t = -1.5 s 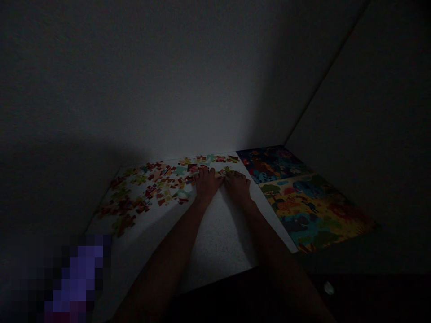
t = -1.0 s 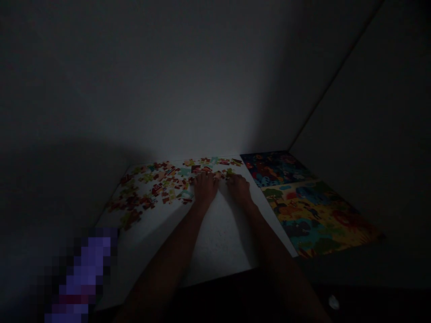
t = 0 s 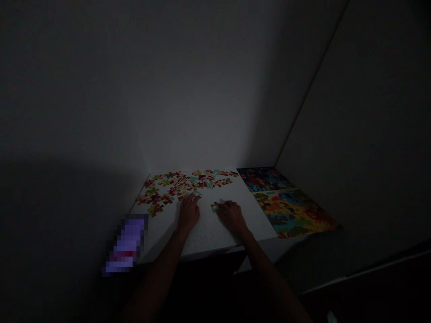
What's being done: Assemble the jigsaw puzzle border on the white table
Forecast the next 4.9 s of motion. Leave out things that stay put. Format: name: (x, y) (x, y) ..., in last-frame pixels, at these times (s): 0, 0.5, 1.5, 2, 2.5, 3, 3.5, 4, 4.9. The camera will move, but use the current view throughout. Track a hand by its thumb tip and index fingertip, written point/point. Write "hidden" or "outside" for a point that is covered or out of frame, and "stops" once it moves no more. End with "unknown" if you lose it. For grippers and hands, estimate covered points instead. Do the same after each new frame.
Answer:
teal puzzle edge piece with red tab: (216, 206) (207, 221) (216, 208) (210, 207) (205, 206) (208, 207) (211, 205) (217, 193) (217, 187)
left hand: (195, 207)/(199, 197) (202, 229)/(201, 215) (200, 226)/(202, 216) (202, 225)/(200, 219) (204, 227)/(199, 222) (204, 228)/(206, 225) (204, 226)/(210, 221) (215, 208)/(219, 207) (211, 202)/(217, 199)
right hand: (220, 211)/(218, 205) (217, 215)/(211, 214) (207, 195)/(201, 194) (207, 194)/(201, 194) (207, 193)/(203, 193) (211, 192)/(206, 191) (221, 187)/(216, 186) (221, 186)/(217, 185) (231, 181)/(228, 180)

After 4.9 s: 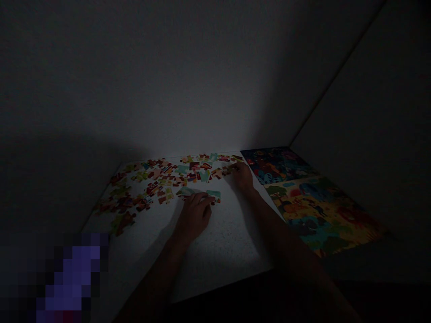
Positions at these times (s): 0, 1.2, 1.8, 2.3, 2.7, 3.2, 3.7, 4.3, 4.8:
teal puzzle edge piece with red tab: (213, 196) (216, 195) (216, 195) (216, 195) (216, 195) (216, 195) (216, 195) (226, 186) (222, 188)
left hand: (206, 205)/(214, 199) (185, 198)/(190, 191) (183, 198)/(189, 187) (193, 197)/(194, 191) (192, 199)/(192, 188) (171, 197)/(177, 187) (192, 200)/(196, 194) (221, 193)/(223, 185) (218, 194)/(223, 186)
right hand: (234, 170)/(229, 168) (215, 192)/(213, 189) (218, 196)/(213, 189) (222, 191)/(215, 184) (225, 189)/(217, 184) (230, 179)/(222, 175) (238, 171)/(233, 168) (234, 171)/(233, 164) (232, 172)/(230, 167)

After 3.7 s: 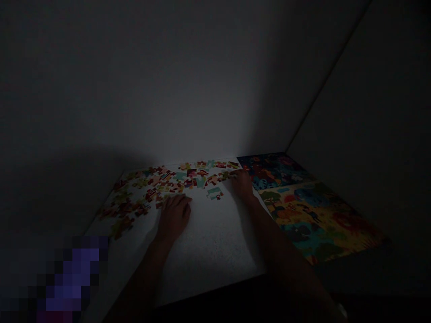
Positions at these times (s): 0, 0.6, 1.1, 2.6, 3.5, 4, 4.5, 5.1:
left hand: (187, 205)/(192, 200) (216, 199)/(218, 190) (213, 200)/(218, 192) (194, 193)/(200, 186) (195, 193)/(201, 189) (206, 195)/(212, 192) (209, 204)/(217, 193) (208, 199)/(216, 193)

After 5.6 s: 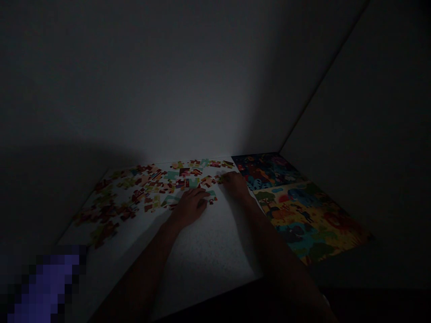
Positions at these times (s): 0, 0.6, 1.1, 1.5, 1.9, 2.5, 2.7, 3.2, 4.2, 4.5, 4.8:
yellow-green and red puzzle piece: (223, 179) (227, 182) (227, 182) (229, 182) (231, 187) (229, 211) (224, 212) (216, 208) stops
right hand: (224, 179)/(222, 177) (224, 181)/(229, 180) (228, 180)/(226, 174) (227, 187)/(227, 178) (227, 190)/(230, 185) (223, 219)/(230, 205) (218, 220)/(227, 207) (211, 215)/(221, 203) (208, 210)/(220, 202) stops

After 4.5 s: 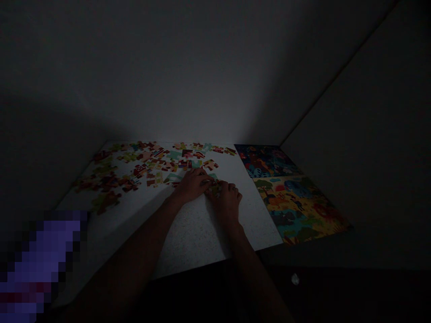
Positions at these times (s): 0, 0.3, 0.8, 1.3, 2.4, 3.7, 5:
right hand: (208, 190)/(219, 185) (209, 190)/(219, 184) (210, 190)/(220, 185) (210, 190)/(219, 184) (220, 175)/(217, 175) (225, 172)/(219, 169) (228, 170)/(223, 167)

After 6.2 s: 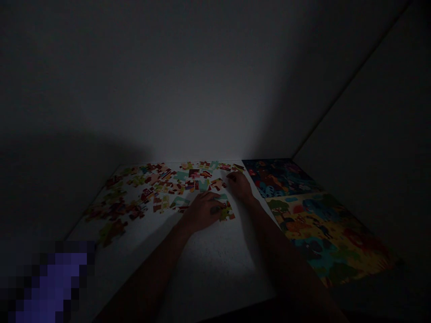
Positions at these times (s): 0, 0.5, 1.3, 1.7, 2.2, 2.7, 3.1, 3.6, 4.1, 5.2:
left hand: (220, 210)/(224, 207) (212, 203)/(220, 200) (185, 219)/(188, 208) (175, 215)/(176, 201) (179, 214)/(180, 205) stops
right hand: (230, 179)/(226, 177) (230, 180)/(226, 178) (227, 182)/(224, 180) (225, 183)/(224, 182) (230, 181)/(224, 179) (234, 179)/(233, 168) (224, 182)/(222, 177) (219, 186)/(220, 183) (238, 174)/(231, 170) (223, 186)/(221, 180)

